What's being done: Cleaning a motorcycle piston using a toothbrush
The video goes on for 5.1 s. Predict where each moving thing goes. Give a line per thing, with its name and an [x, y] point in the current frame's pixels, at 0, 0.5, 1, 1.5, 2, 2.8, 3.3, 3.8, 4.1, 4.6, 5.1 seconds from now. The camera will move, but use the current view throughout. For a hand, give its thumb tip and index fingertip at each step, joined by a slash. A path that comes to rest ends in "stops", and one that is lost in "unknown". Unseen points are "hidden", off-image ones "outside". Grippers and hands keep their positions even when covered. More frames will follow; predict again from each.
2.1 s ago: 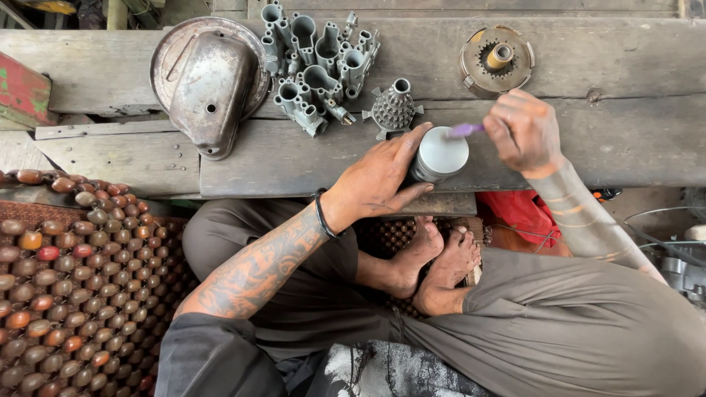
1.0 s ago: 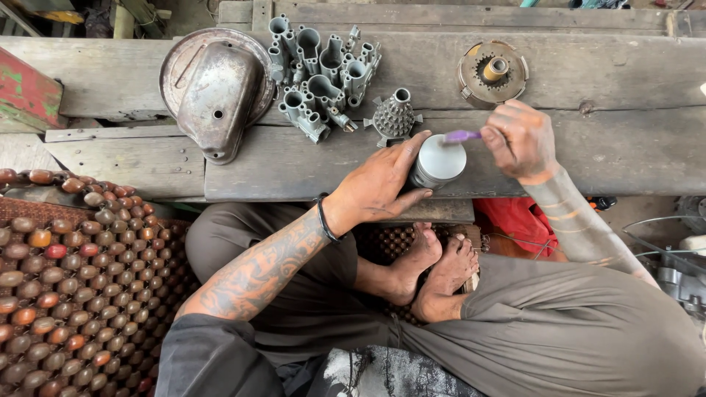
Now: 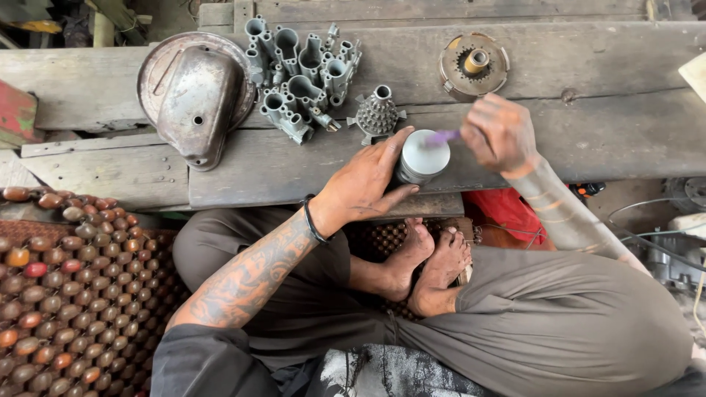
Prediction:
purple toothbrush: [448, 136] [450, 158] [450, 154] [451, 150] [451, 158] [450, 160] [449, 156] [449, 162] [453, 155] [451, 169] [452, 159]
right hand: [458, 136]/[473, 139] [460, 152]/[472, 144] [461, 148]/[477, 143] [461, 142]/[478, 139] [461, 143]/[477, 142] [458, 145]/[475, 144] [462, 139]/[480, 139] [464, 142]/[482, 143] [465, 142]/[479, 143] [460, 152]/[476, 147] [462, 144]/[478, 143]

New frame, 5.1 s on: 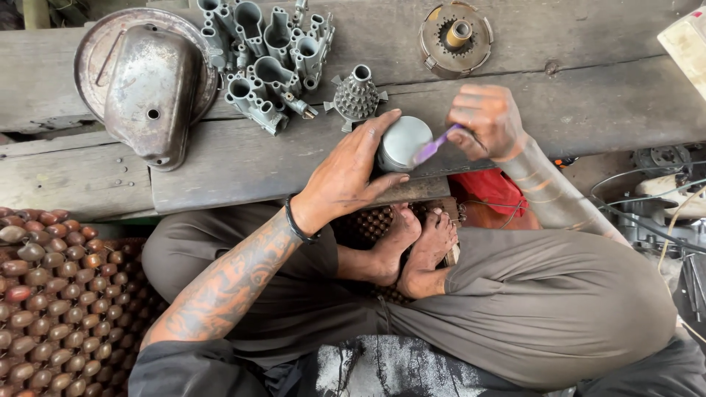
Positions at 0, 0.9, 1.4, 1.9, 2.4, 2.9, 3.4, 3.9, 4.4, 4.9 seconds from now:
purple toothbrush: [436, 144] [442, 118] [447, 118] [441, 110] [453, 108] [446, 120] [450, 123] [450, 138] [448, 135] [447, 131]
left hand: [403, 182]/[397, 111] [385, 185]/[390, 115] [390, 181]/[388, 115] [392, 181]/[386, 112] [405, 187]/[393, 133] [403, 185]/[393, 130] [399, 178]/[385, 116] [399, 180]/[385, 116] [399, 181]/[388, 116] [398, 177]/[383, 112]
right hand: [446, 129]/[461, 126] [452, 114]/[466, 125] [453, 113]/[460, 121] [455, 106]/[460, 119] [468, 98]/[469, 114] [455, 112]/[468, 120] [449, 121]/[456, 115] [452, 122]/[461, 124] [451, 119]/[461, 124] [450, 115]/[461, 123]

